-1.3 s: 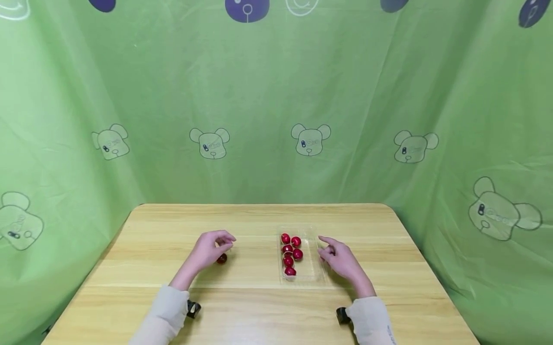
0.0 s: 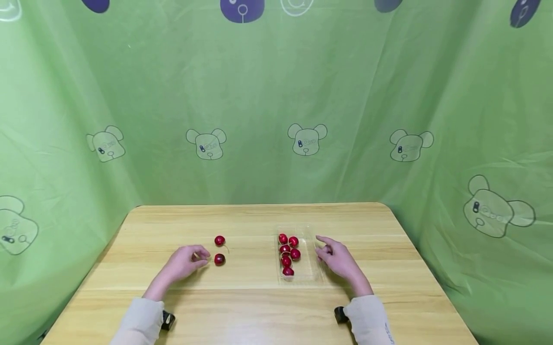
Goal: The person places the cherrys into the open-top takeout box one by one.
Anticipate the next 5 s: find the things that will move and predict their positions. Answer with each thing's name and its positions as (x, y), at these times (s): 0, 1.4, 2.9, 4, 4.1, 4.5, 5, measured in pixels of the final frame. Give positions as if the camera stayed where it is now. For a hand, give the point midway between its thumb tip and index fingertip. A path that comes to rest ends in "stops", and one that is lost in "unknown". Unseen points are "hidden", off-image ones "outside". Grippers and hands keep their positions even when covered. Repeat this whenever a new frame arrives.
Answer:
red cherry with stem: (219, 260) (219, 259) (233, 252) (254, 252) (256, 252) (261, 255) (269, 257)
left hand: (224, 258) (224, 254) (239, 245) (260, 245) (262, 245) (269, 247) (277, 248)

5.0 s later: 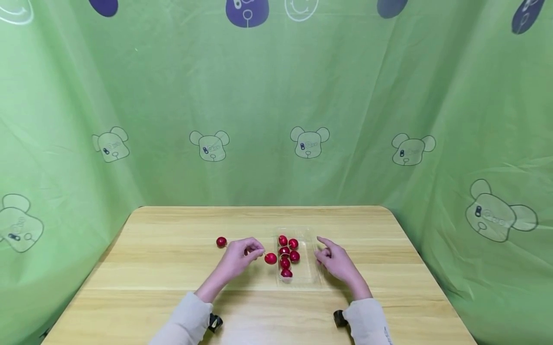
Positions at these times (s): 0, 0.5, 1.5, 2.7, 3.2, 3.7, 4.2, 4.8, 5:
red cherry with stem: (270, 259) (280, 260) (290, 264) (293, 267) (294, 268) stops
left hand: (278, 250) (286, 251) (299, 255) (301, 259) (302, 260) (301, 260) (296, 254) (260, 244) (249, 245)

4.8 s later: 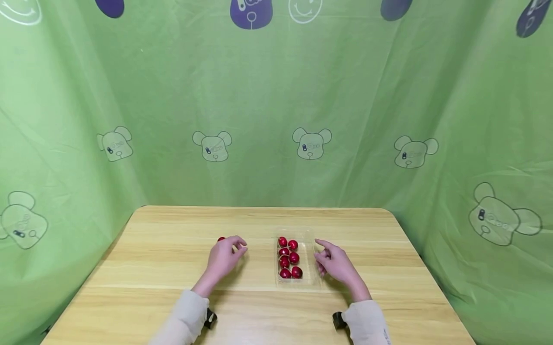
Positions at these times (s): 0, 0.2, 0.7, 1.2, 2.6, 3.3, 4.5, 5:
red cherry with stem: (222, 241) (222, 241) (222, 241) (222, 241) (223, 241) (229, 241) (237, 239) (245, 237)
left hand: (261, 245) (250, 245) (245, 253) (247, 253) (235, 254) (235, 254) (244, 238) (251, 237)

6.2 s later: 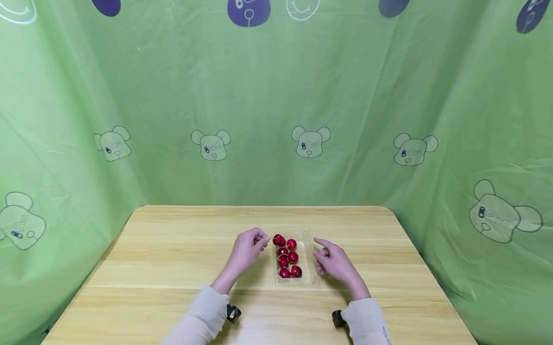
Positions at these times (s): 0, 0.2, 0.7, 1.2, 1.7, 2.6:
red cherry with stem: (278, 240) (282, 241) (295, 248) (300, 254) (302, 258) (302, 261)
left hand: (282, 239) (287, 240) (299, 246) (305, 251) (307, 254) (306, 256)

